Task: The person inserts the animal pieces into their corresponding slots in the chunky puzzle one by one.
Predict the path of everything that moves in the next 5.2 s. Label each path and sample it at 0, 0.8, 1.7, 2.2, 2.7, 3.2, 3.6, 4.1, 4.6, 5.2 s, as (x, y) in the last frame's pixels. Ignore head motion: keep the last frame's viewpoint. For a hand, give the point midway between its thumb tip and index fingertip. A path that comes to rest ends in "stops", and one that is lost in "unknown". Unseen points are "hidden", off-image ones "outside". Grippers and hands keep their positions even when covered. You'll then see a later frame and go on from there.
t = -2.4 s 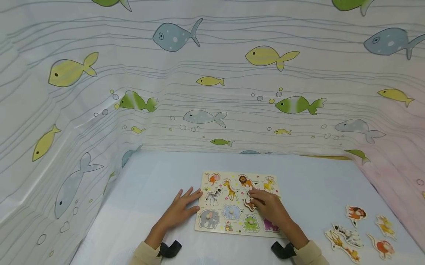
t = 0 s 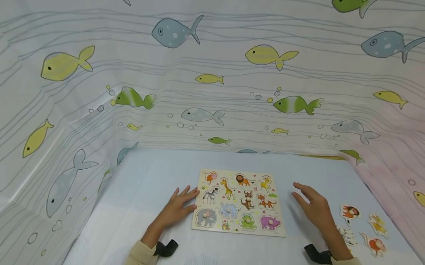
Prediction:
lion puzzle piece: (349, 213) hidden (348, 214) (349, 213) (348, 213) (348, 213) (348, 212) (347, 211) (335, 200) (303, 188)
right hand: (290, 190) (327, 201) (349, 209) (351, 211) (349, 212) (351, 213) (349, 213) (348, 211) (334, 196) (301, 187)

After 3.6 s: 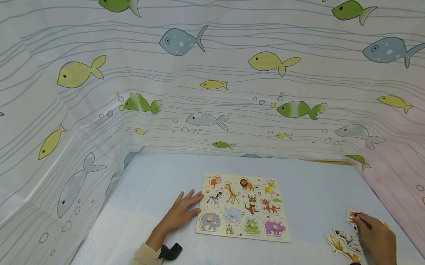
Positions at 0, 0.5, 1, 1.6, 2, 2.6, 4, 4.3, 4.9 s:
lion puzzle piece: (354, 218) (354, 217) (340, 204) (307, 192) (291, 188) (271, 185) (247, 183) stops
right hand: (356, 219) (355, 216) (339, 201) (306, 191) (288, 187) (267, 183) (244, 181) (243, 182) (242, 185)

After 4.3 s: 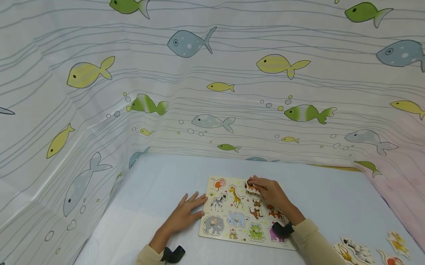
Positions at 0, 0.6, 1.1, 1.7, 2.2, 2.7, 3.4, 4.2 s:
right hand: (248, 185) (247, 188) (247, 188) (246, 188) (246, 187) (250, 181) (285, 188) (360, 219)

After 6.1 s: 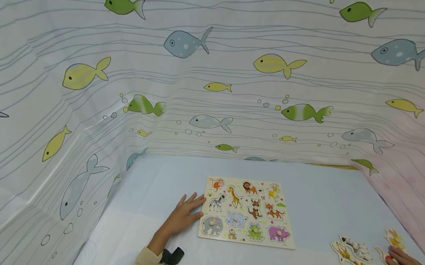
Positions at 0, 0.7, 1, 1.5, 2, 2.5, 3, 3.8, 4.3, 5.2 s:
orange monkey puzzle piece: hidden hidden (380, 238) (316, 204) (283, 194) (267, 190) (251, 186) (229, 182) (217, 182) (215, 183)

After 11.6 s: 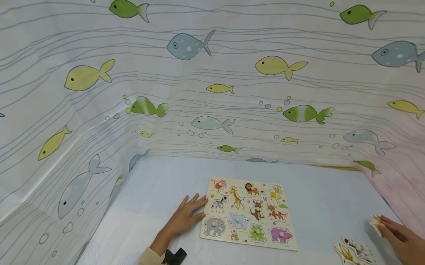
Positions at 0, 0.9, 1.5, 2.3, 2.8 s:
yellow deer puzzle piece: hidden (336, 206) (313, 200) (283, 192) (277, 192)

